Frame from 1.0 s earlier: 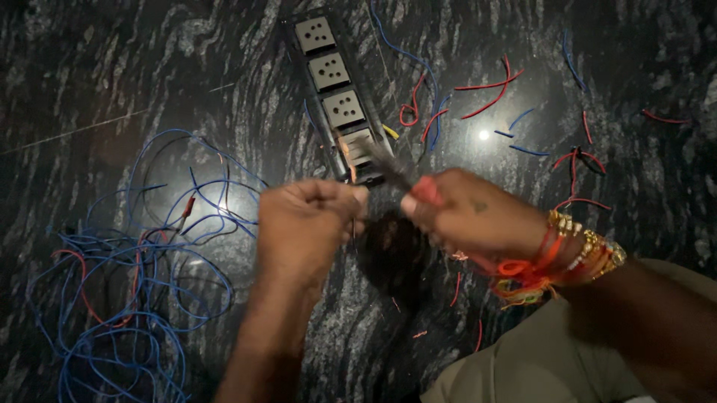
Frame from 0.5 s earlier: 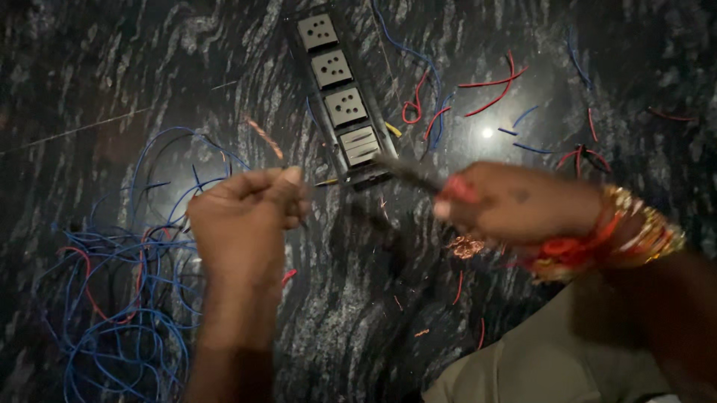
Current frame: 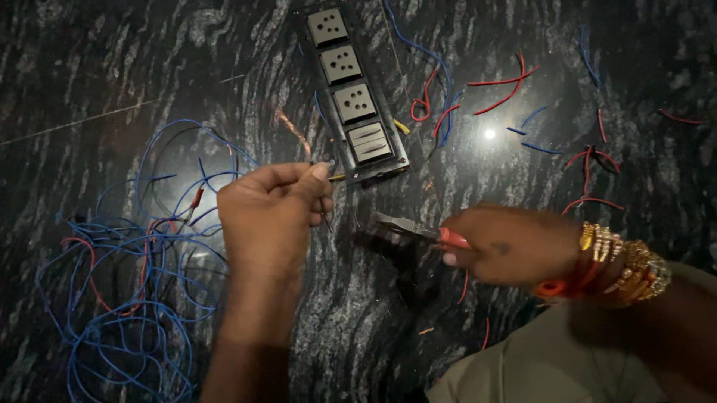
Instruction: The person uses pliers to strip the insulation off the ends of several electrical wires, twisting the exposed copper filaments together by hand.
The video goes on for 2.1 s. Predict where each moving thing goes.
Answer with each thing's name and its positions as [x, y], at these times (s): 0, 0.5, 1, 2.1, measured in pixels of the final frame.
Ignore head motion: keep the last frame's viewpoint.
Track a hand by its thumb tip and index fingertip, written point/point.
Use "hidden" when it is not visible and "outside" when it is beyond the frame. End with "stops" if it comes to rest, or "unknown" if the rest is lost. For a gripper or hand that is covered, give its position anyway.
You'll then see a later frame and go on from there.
red-handled pliers: [444, 237] [447, 143] [419, 181] [413, 190]
short wire with twisted copper end: [310, 157] [330, 155] [341, 156] [341, 164]
left hand: [324, 168]/[322, 172] [342, 170]/[339, 170] [350, 170]/[348, 165] [350, 174]/[348, 173]
right hand: [444, 260]/[447, 249] [458, 223]/[443, 219] [431, 219]/[411, 215] [410, 217]/[439, 251]

